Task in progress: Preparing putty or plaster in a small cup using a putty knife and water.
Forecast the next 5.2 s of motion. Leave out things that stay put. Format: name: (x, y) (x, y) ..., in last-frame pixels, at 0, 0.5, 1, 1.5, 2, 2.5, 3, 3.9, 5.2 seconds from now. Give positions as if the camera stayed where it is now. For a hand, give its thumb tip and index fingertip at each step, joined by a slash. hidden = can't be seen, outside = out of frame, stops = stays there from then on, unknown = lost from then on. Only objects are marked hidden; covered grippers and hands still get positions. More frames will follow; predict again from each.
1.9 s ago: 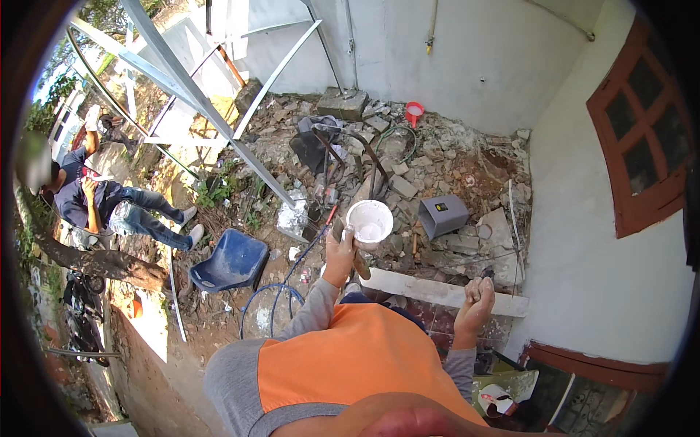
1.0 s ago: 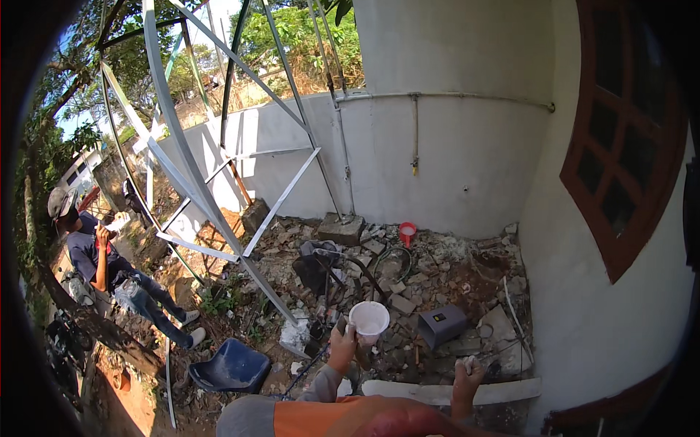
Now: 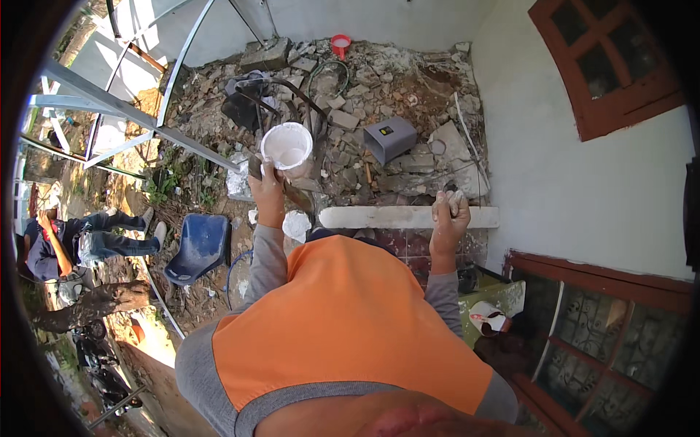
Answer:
white plastic cup: (288, 147) (257, 157) (227, 165) (231, 103) (228, 43) (231, 29) (261, 7) outside (347, 4)
putty knife with green handle: (282, 188) (261, 197) (232, 202) (232, 133) (216, 60) (229, 46) (262, 17) outside hidden
left hand: (269, 159)/(270, 162) (239, 171)/(242, 175) (211, 180)/(212, 182) (215, 116)/(218, 117) (213, 49)/(214, 48) (219, 35)/(221, 37) (253, 10)/(254, 12) outside (342, 5)/(341, 7)
right hand: (443, 192)/(454, 214) (453, 206)/(464, 223) (456, 184)/(453, 204) (464, 137)/(457, 148) (395, 59)/(396, 66) (409, 30)/(410, 33) outside outside outside

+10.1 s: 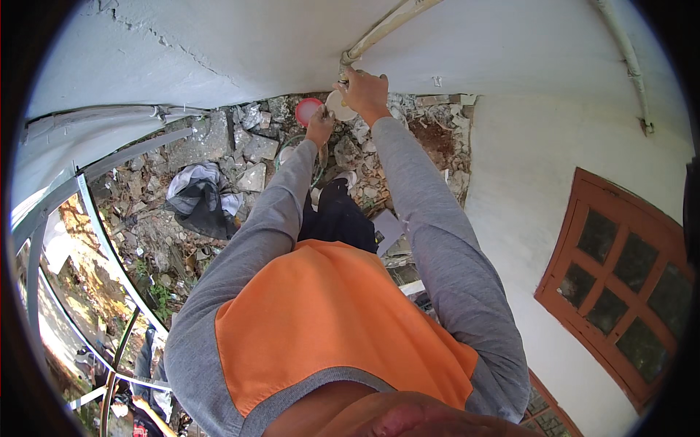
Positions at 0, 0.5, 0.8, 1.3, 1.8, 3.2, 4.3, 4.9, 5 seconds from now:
right hand: (336, 86)/(350, 75) (337, 87)/(350, 71) (336, 87)/(349, 72) (336, 87)/(350, 73) (338, 87)/(350, 74) (350, 100)/(354, 81) (347, 92)/(345, 83) (346, 99)/(341, 82) (355, 104)/(357, 83)

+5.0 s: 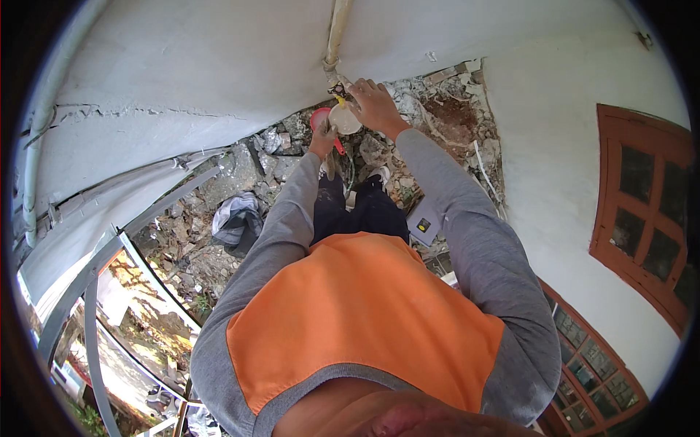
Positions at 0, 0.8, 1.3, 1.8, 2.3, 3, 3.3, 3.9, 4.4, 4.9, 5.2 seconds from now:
white plastic cup: (346, 118) (357, 144) (479, 187) (523, 253) (524, 299) (499, 328) (493, 346) (472, 367) (454, 348) (473, 354) (477, 367)
putty knife with green handle: (331, 156) (324, 166) (472, 171) (503, 246) (517, 285) (501, 322) (502, 342) (480, 363) (458, 345) (476, 351) (478, 363)
left hand: (337, 125)/(338, 116) (344, 145)/(349, 138) (473, 182)/(475, 178) (524, 247)/(520, 244) (528, 293)/(527, 289) (506, 324)/(506, 322) (501, 345)/(499, 342) (477, 366)/(475, 365) (458, 348)/(458, 346) (477, 354)/(477, 352) (481, 366)/(479, 364)
right hand: (352, 104)/(347, 84) (434, 238)/(435, 238) (392, 281)/(389, 284) (349, 292)/(343, 294) (321, 265)/(316, 261) (409, 340)/(404, 339) (446, 372)/(444, 373) (429, 384)/(427, 384) (423, 338)/(420, 338) (403, 347)/(398, 346) (385, 346)/(380, 344)

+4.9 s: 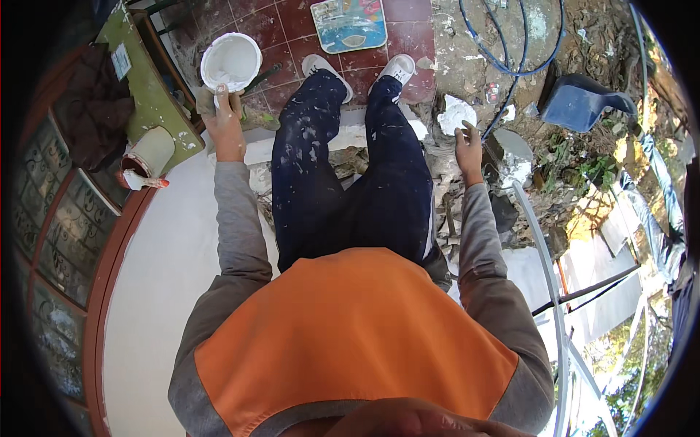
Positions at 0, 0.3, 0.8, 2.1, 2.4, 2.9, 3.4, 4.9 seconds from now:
white plastic cup: (232, 63) (199, 66) (211, 38) (282, 42) (270, 22) (281, 63) (343, 10) (350, 23)
putty knife with green handle: (238, 110) (220, 122) (224, 103) (278, 75) (273, 56) (279, 83) (354, 43) (320, 35)
left hand: (223, 87)/(221, 82) (189, 100)/(200, 96) (198, 71)/(207, 70) (272, 56)/(268, 52) (259, 42)/(256, 38) (262, 72)/(265, 67) (342, 12)/(344, 11) (328, 26)/(316, 37)
right hand: (456, 130)/(463, 122) (479, 174)/(483, 170) (448, 168)/(454, 162) (371, 65)/(379, 78) (370, 38)/(375, 38) (377, 54)/(384, 51) (375, 60)/(381, 53) (378, 47)/(376, 33)

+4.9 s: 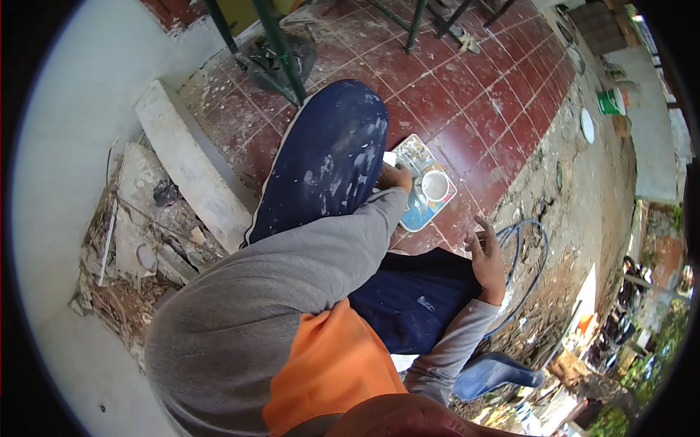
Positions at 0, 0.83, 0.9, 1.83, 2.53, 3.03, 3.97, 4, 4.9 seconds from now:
putty knife with green handle: (392, 161) hidden hidden (394, 189) (394, 189) (394, 189) (394, 189) (394, 189) hidden
left hand: (402, 164)/(378, 157) (125, 152)/(109, 138) (125, 161)/(118, 147) (168, 181)/(175, 176) (352, 146)/(359, 144) (338, 152)/(343, 148) (289, 173)/(293, 165) (287, 173)/(291, 165) (162, 250)/(144, 248)
right hand: (470, 234)/(475, 221) (470, 235)/(472, 223) (467, 236)/(470, 224) (463, 202)/(465, 197) (452, 216)/(453, 208) (451, 223)/(450, 216) (446, 233)/(448, 224) (445, 233)/(448, 224) (462, 229)/(459, 222)

